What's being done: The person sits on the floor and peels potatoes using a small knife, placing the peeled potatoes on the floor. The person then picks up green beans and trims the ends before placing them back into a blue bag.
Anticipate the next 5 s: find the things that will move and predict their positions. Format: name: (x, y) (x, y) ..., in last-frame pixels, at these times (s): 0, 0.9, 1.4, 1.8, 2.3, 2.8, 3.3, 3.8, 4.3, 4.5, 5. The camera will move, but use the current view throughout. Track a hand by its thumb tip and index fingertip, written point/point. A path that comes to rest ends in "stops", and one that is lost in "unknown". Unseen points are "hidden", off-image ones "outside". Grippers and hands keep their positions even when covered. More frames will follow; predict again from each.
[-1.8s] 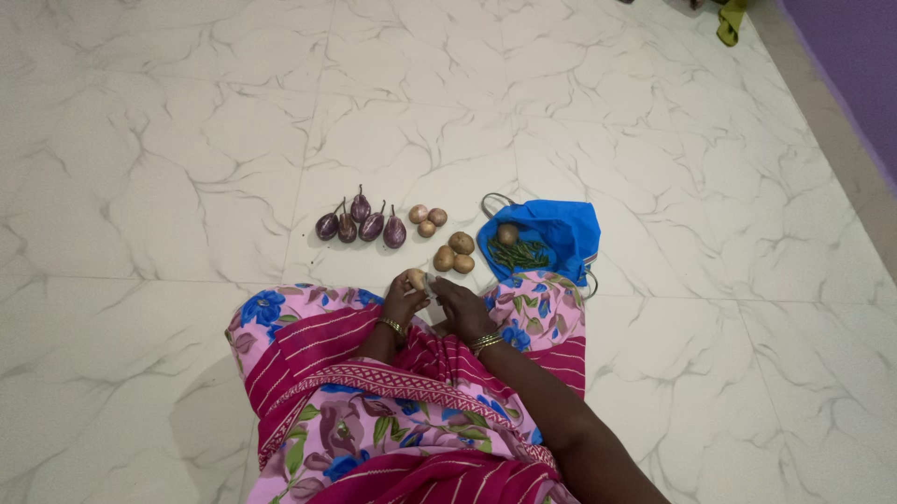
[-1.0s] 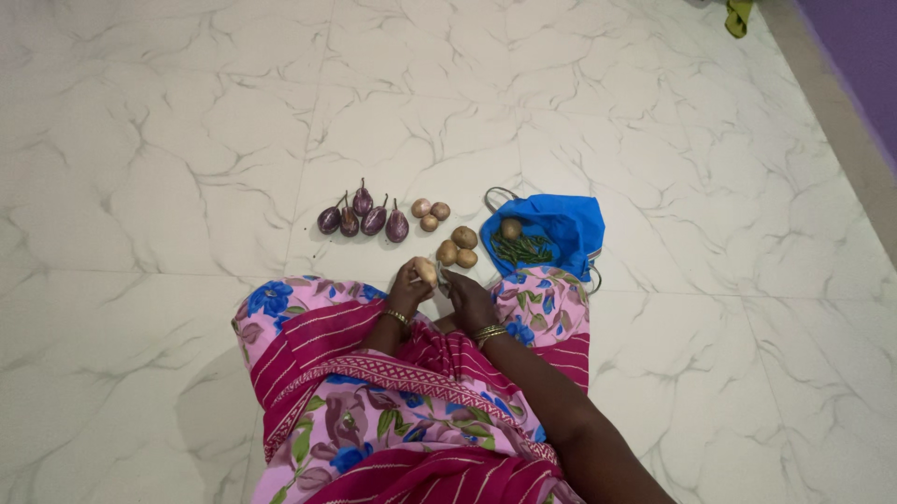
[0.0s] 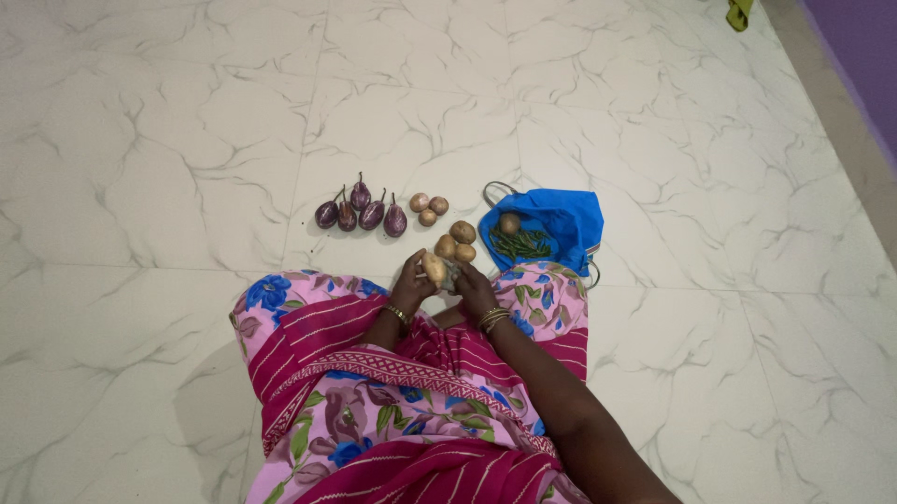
small grey cloth: (450, 276) (437, 271) (433, 275) (445, 273) (433, 275) (442, 279) (435, 271) (444, 278) (439, 269) (446, 268) (430, 274)
right hand: (456, 275)/(450, 259) (445, 286)/(439, 265) (447, 286)/(437, 268) (450, 283)/(445, 264) (446, 285)/(435, 270) (448, 287)/(444, 266) (446, 283)/(440, 267) (448, 284)/(445, 266) (450, 283)/(444, 266) (451, 280)/(448, 262) (444, 289)/(434, 271)

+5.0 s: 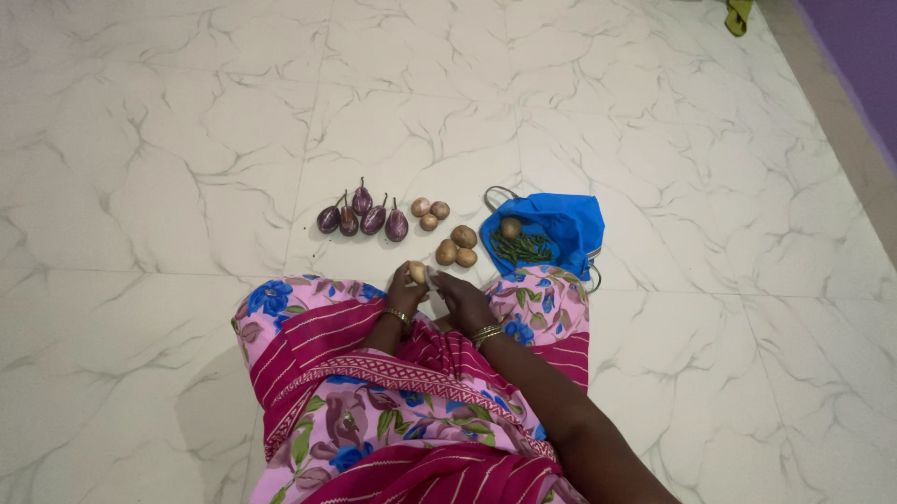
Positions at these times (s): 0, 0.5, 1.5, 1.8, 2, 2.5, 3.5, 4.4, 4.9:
oval light-brown potato: (416, 272) (439, 283) (435, 277) (420, 274) (425, 279) (424, 275) (425, 272) (431, 277) (423, 278)
left hand: (428, 281)/(411, 259) (444, 296)/(435, 268) (439, 288)/(428, 263) stops

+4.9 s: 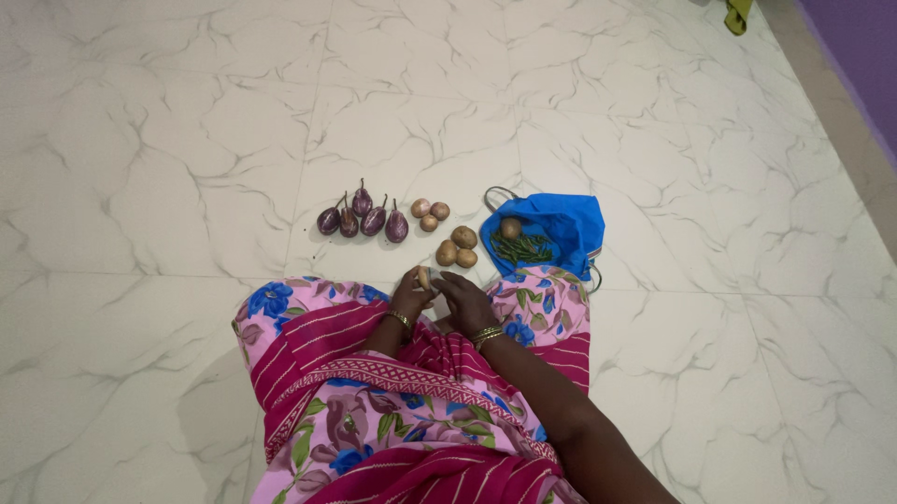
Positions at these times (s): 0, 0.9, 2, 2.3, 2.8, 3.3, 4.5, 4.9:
oval light-brown potato: (423, 279) (422, 272) (422, 275) (424, 281) (434, 285) (409, 272) (454, 275) (448, 270)
small grey cloth: (432, 279) (437, 282) (436, 284) (432, 280) (443, 279) (432, 293) (541, 246) (561, 245)
left hand: (437, 290)/(422, 265) (429, 284)/(419, 261) (431, 287)/(420, 263) (439, 296)/(423, 268) (440, 297)/(431, 269) (420, 282)/(396, 261) (457, 289)/(451, 262) (457, 286)/(443, 256)
right hand: (450, 296)/(436, 280) (448, 293)/(440, 276) (448, 294)/(438, 278) (450, 301)/(433, 285) (453, 290)/(445, 274) (447, 304)/(435, 289) (552, 251)/(554, 238) (568, 251)/(577, 238)

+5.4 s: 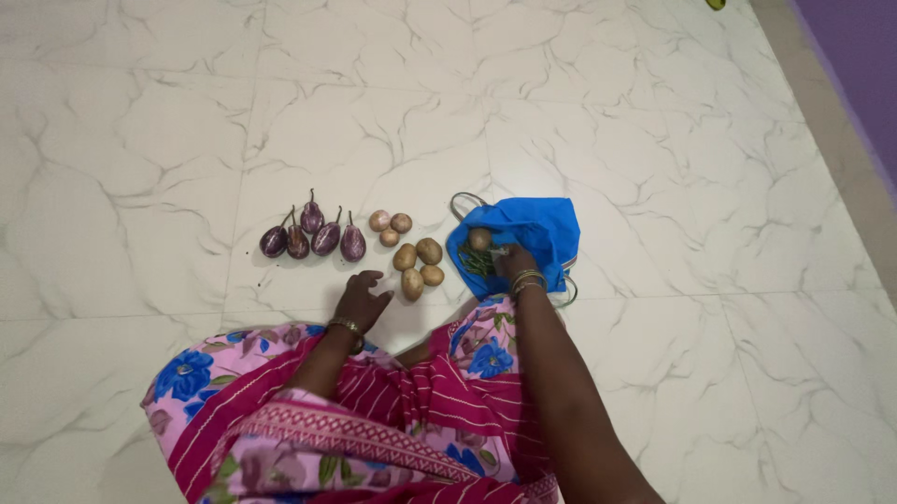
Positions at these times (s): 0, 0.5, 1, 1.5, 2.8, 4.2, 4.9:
small grey cloth: (500, 252) (505, 219) (494, 223) hidden (413, 284) (380, 286) (384, 289)
left hand: (391, 296)/(380, 274) (370, 305)/(361, 288) (382, 304)/(376, 288) (385, 308)/(379, 293) (382, 289)/(382, 272) (380, 284)/(381, 285) (388, 298)/(384, 290)
right hand: (499, 251)/(502, 243) (506, 215)/(510, 204) (491, 223)/(493, 207) (491, 219)/(495, 212) (422, 276)/(415, 265) (392, 302)/(381, 278) (401, 302)/(387, 283)

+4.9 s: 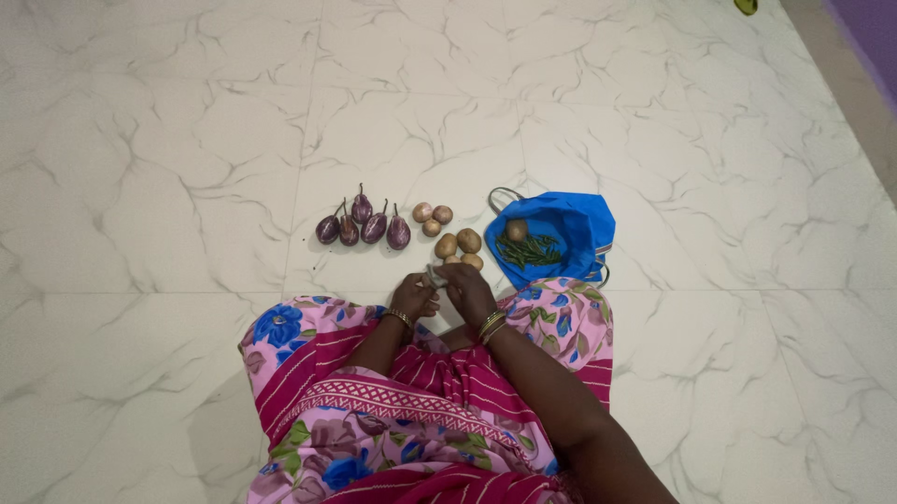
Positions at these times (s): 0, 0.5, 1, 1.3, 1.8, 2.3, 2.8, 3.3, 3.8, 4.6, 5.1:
left hand: (434, 286)/(430, 279) (438, 287)/(432, 273) (434, 287)/(423, 282) (437, 292)/(427, 281) (439, 293)/(431, 278) (434, 294)/(425, 283) (436, 291)/(426, 275) (440, 298)/(427, 281) (432, 291)/(419, 280) (435, 293)/(424, 274) (444, 301)/(427, 288)

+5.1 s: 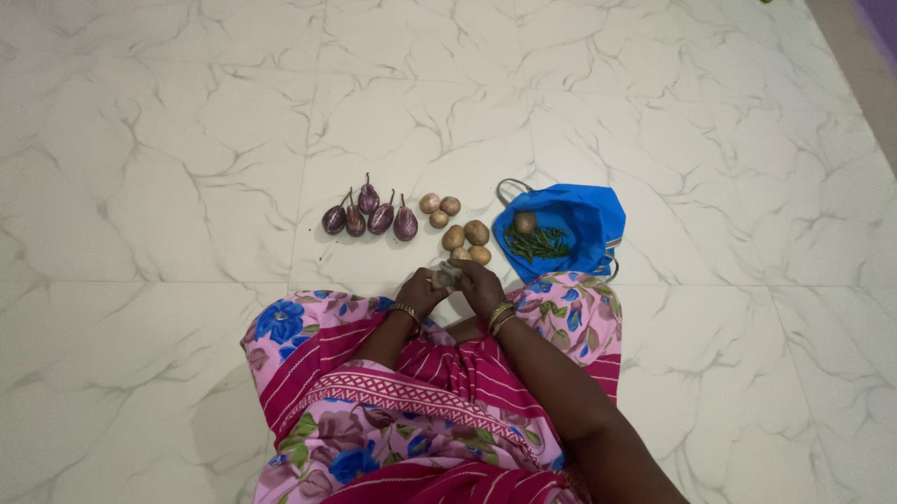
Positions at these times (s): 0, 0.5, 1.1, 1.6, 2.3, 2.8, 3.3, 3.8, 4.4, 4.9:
small grey cloth: (448, 273) (443, 274) (446, 268) (439, 269) (449, 272) (431, 266) (448, 269) stops
left hand: (449, 293)/(432, 280) (447, 294)/(430, 274) (444, 287)/(432, 270) (438, 281)/(431, 269) (453, 290)/(441, 271) (433, 268)/(420, 265) (442, 281)/(439, 269) (434, 272)/(429, 262) (440, 284)/(433, 267) (440, 280)/(433, 268)

